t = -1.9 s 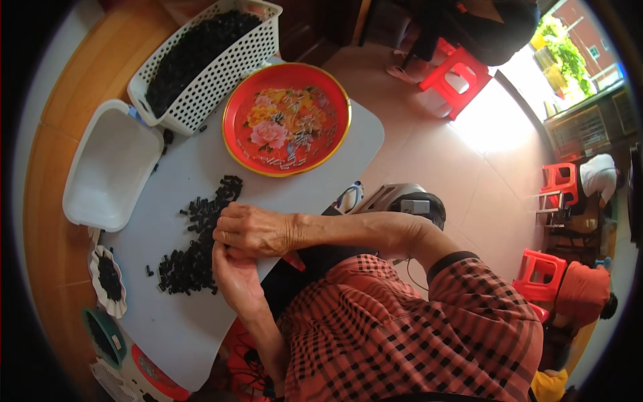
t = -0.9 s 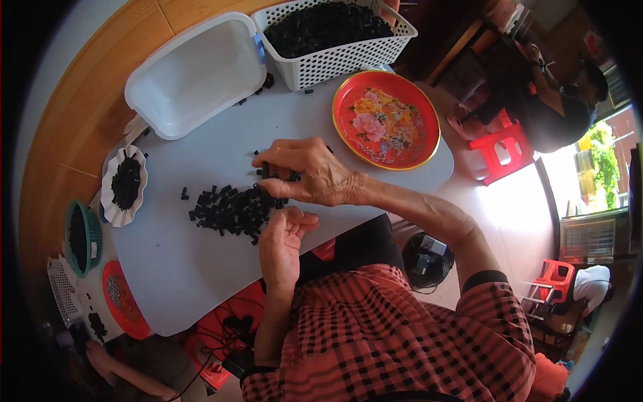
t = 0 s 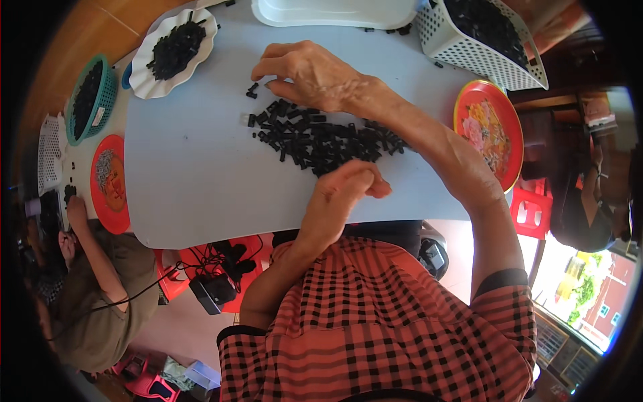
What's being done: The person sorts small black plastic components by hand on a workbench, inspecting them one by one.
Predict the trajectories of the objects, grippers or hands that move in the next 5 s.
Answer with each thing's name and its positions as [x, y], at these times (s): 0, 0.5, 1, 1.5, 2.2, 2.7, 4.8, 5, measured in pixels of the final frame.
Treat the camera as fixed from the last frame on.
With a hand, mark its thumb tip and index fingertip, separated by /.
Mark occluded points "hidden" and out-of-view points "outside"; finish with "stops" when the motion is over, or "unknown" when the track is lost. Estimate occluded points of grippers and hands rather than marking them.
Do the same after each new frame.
small black plastic piece: [252, 90] [303, 95] [303, 99] [303, 103] [377, 139] [411, 160] [381, 159] [373, 147]
small black plastic piece: hidden hidden hidden hidden hidden hidden [374, 39] [382, 107]
left hand: [365, 174]/[381, 178] [364, 172]/[381, 177] [353, 163]/[370, 166] [357, 173]/[372, 177] [371, 143]/[374, 146] [404, 162]/[409, 160] [376, 165]/[387, 165] [366, 151]/[378, 148]
right hand: [272, 87]/[260, 76] [310, 102]/[301, 93] [332, 105]/[327, 97] [313, 107]/[308, 100] [417, 128]/[415, 124] [452, 105]/[450, 101] [372, 45]/[369, 39] [391, 105]/[374, 105]

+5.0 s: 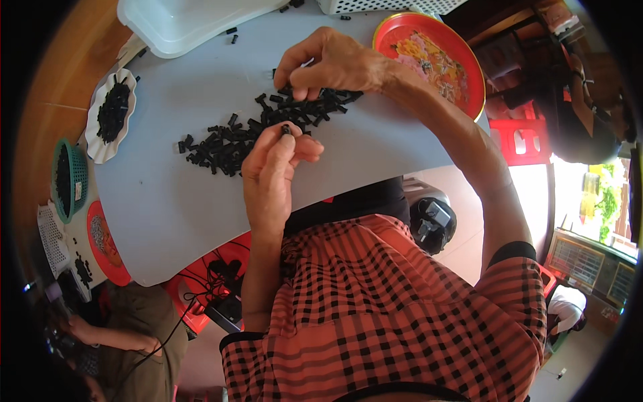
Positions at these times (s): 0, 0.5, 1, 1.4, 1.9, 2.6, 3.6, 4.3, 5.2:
small black plastic piece: [285, 130] [300, 125] [305, 120] [313, 126] [310, 125] [309, 115] hidden hidden hidden
small black plastic piece: [288, 86] [304, 113] [301, 110] [308, 116] [310, 117] hidden hidden hidden hidden
small black plastic piece: [274, 73] [274, 73] [274, 73] [274, 73] [274, 73] [274, 73] [274, 73] [247, 68] [280, 93]
left hand: [283, 136]/[298, 129] [302, 128]/[311, 125] [310, 126]/[316, 125] [308, 133]/[322, 135] [302, 129]/[319, 126] [303, 123]/[315, 119] [282, 134]/[310, 132] [309, 145]/[325, 143] [282, 125]/[273, 110]
right hand: [293, 80]/[282, 88] [313, 108]/[300, 103] [308, 108]/[300, 104] [316, 118]/[311, 115] [318, 119]/[311, 115] [308, 142]/[299, 103] outside [256, 65]/[246, 63] [265, 81]/[259, 79]

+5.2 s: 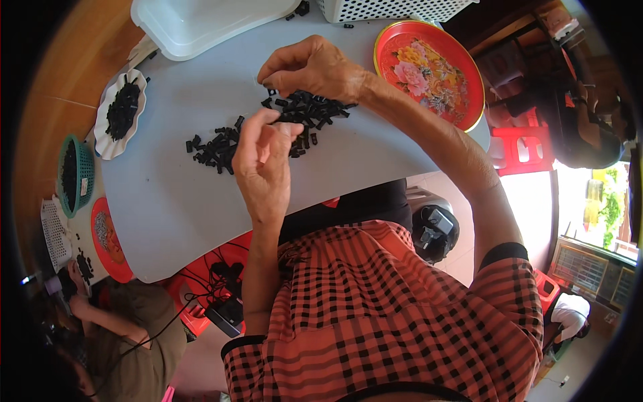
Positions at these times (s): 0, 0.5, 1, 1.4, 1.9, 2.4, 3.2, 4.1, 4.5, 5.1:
small black plastic piece: [284, 97] [307, 117] [335, 123] [310, 107] [291, 97] [289, 104] [286, 114] [266, 115] [288, 115] [304, 116]
small black plastic piece: hidden hidden hidden [282, 78] [282, 78] [282, 78] [282, 78] [275, 78] [281, 102] [299, 106]
left hand: [286, 127]/[279, 113] [305, 122]/[306, 115] [333, 127]/[334, 120] [305, 115]/[319, 108] [288, 104]/[299, 88] [275, 105]/[287, 100] [278, 119]/[300, 112] [263, 125]/[282, 119] [282, 123]/[300, 118] [305, 123]/[318, 124]
right hand: [271, 86]/[266, 84] [356, 73]/[354, 68] [387, 74]/[390, 69] [335, 109]/[323, 96] [310, 118]/[301, 92] [303, 120]/[297, 104] [294, 106]/[285, 100] [288, 78]/[282, 75] [292, 100]/[281, 98] [307, 104]/[299, 103]

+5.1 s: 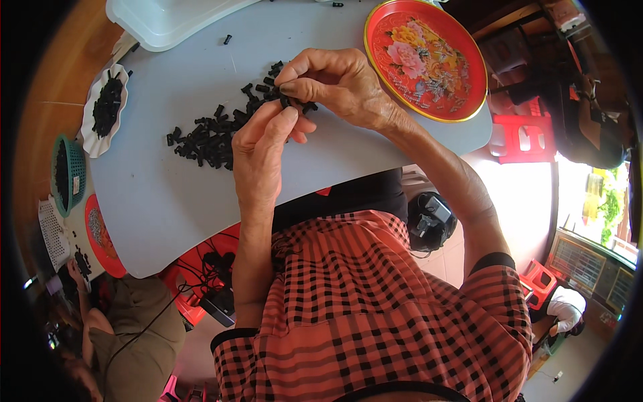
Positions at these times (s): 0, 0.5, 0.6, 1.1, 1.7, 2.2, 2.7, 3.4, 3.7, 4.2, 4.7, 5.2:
small black plastic piece: [228, 39] [228, 39] [228, 39] [228, 39] [228, 39] [228, 39] [229, 70] [234, 123] [266, 116] [325, 107] [338, 106] [308, 112]
tiny metal pin: hidden hidden hidden hidden hidden hidden hidden hidden hidden hidden [336, 83] [312, 101]
left hand: [287, 109]/[302, 110] [289, 113]/[304, 118] [286, 115]/[303, 122] [277, 114]/[291, 121] [273, 95]/[294, 90] [262, 121]/[290, 118] [258, 132]/[278, 128] [241, 128]/[226, 106] [276, 118]/[269, 106] [327, 106]/[344, 109] [341, 107]/[354, 115] [314, 106]/[337, 112]
right hand: [287, 89]/[280, 87] [292, 100]/[284, 97] [291, 104]/[282, 100] [281, 138]/[264, 92] [293, 107]/[286, 79] [267, 0]/outside [238, 73]/[237, 68] [247, 121]/[243, 118] [279, 114]/[283, 109] [389, 71]/[392, 69] [345, 86]/[340, 81] [318, 98]/[319, 96]

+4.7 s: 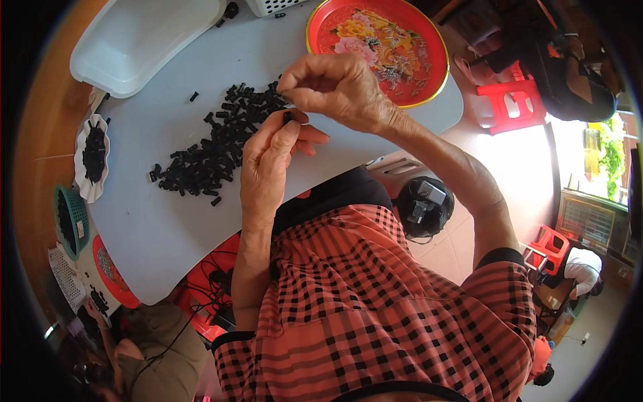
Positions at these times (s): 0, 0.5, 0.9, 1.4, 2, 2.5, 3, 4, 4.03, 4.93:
small black plastic piece: [287, 118] [261, 130] [241, 140] [214, 139] [215, 152] [244, 145] [224, 196] [182, 186] [184, 184] [189, 189]
small black plastic piece: [194, 96] [194, 96] [194, 96] [208, 96] [238, 144] [278, 125] hidden hidden hidden hidden
tiny metal pin: [282, 95] [264, 118] hidden hidden hidden hidden hidden hidden hidden hidden
left hand: [291, 118]/[308, 121] [265, 122]/[290, 122] [241, 145]/[262, 142] [215, 144]/[232, 133] [214, 158]/[235, 149] [244, 149]/[261, 143] [230, 201]/[244, 192] [190, 191]/[200, 181] [190, 188]/[201, 178] [194, 195]/[203, 181]
right hand: [291, 97]/[286, 92] [268, 114]/[270, 111] [197, 85]/[185, 87] [227, 91]/[217, 87] [260, 142]/[250, 135] [294, 127]/[285, 118] [276, 124]/[262, 116] [186, 153]/[174, 148] [181, 154]/[168, 149] [194, 147]/[184, 145]

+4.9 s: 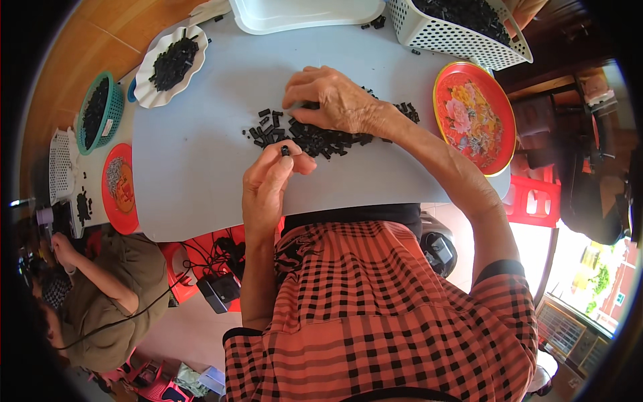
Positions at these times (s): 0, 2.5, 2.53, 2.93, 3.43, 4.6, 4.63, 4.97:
small black plastic piece: [285, 151] [363, 142] [363, 143] [359, 145] [334, 145] [292, 143] [293, 143] [307, 145]
left hand: [287, 158]/[298, 151] [362, 147]/[370, 146] [363, 147]/[371, 147] [363, 149]/[368, 142] [332, 148]/[346, 150] [292, 150]/[305, 143] [294, 150]/[306, 143] [306, 149]/[318, 146]
right hand: [298, 116]/[289, 108] [446, 115]/[442, 107] [441, 114]/[437, 105] [385, 130]/[382, 120] [390, 147]/[386, 138] [343, 169]/[338, 155] [342, 169]/[338, 155] [352, 155]/[346, 144]

